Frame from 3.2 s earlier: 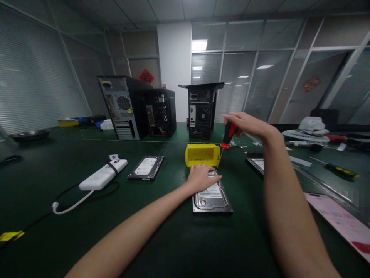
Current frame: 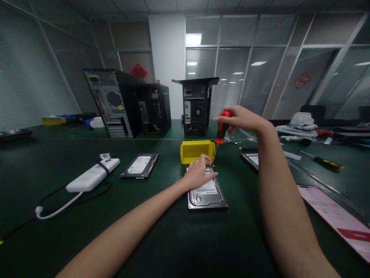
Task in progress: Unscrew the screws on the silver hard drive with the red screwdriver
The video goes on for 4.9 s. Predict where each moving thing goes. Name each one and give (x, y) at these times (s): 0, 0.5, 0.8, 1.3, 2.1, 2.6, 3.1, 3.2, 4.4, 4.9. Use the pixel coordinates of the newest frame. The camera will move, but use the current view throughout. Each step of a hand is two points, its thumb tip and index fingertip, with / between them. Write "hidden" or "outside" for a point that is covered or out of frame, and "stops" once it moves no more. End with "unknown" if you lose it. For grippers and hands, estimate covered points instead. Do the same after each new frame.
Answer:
right hand: (213, 123)/(220, 122) (213, 122)/(220, 122) (213, 123)/(219, 123) (214, 123)/(219, 122) (216, 122)/(219, 120) (217, 120)/(224, 124) (217, 116)/(216, 116) (216, 114)/(218, 119) (216, 115)/(214, 117) (219, 116)/(221, 124)

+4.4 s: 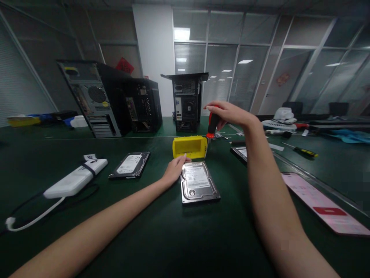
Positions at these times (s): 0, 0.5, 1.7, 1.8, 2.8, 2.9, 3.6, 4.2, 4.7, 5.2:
left hand: (186, 155)/(191, 161) (182, 154)/(188, 160) (186, 158)/(190, 162) (186, 159)/(190, 162) (186, 156)/(190, 162) (186, 156)/(190, 162) (188, 159)/(191, 163) (205, 164)/(199, 165) (209, 164)/(204, 163) (210, 164)/(204, 163)
right hand: (207, 110)/(205, 112) (209, 111)/(212, 119) (212, 111)/(205, 110) (211, 111)/(205, 110) (212, 112)/(210, 117) (211, 113)/(210, 118) (212, 109)/(209, 117) (207, 112)/(208, 114) (206, 111)/(205, 116) (212, 113)/(209, 114)

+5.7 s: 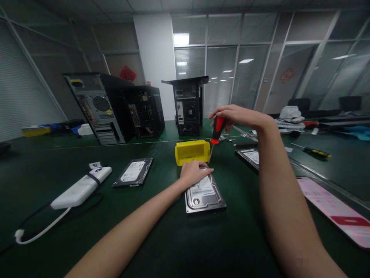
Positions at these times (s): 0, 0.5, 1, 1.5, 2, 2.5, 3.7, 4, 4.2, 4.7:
left hand: (213, 169)/(208, 168) (214, 169)/(208, 168) (213, 168)/(208, 168) (213, 168)/(208, 167) (213, 168)/(208, 168) (220, 175)/(207, 168) stops

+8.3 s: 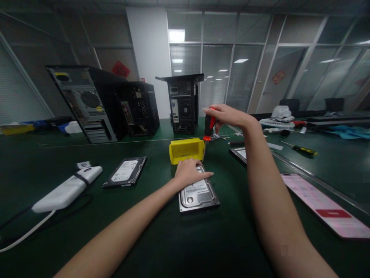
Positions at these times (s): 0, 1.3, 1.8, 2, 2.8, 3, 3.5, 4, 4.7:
right hand: (203, 111)/(209, 118) (203, 111)/(202, 117) (199, 112)/(199, 117) (200, 114)/(198, 116) (205, 112)/(200, 114) (203, 112)/(200, 116) (210, 109)/(201, 113) (203, 111)/(201, 114) (209, 111)/(202, 112)

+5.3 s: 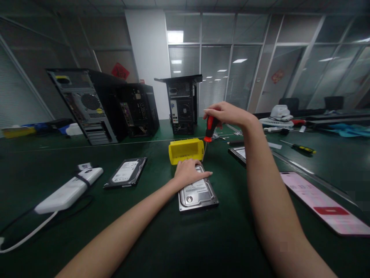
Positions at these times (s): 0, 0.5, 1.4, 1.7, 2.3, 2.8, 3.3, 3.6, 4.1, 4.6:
right hand: (203, 112)/(205, 122) (206, 109)/(202, 120) (206, 104)/(204, 120) (206, 110)/(202, 120) (200, 111)/(203, 120) (202, 111)/(203, 120) (204, 111)/(204, 119) (203, 112)/(205, 120) (200, 113)/(199, 117) (202, 115)/(198, 114)

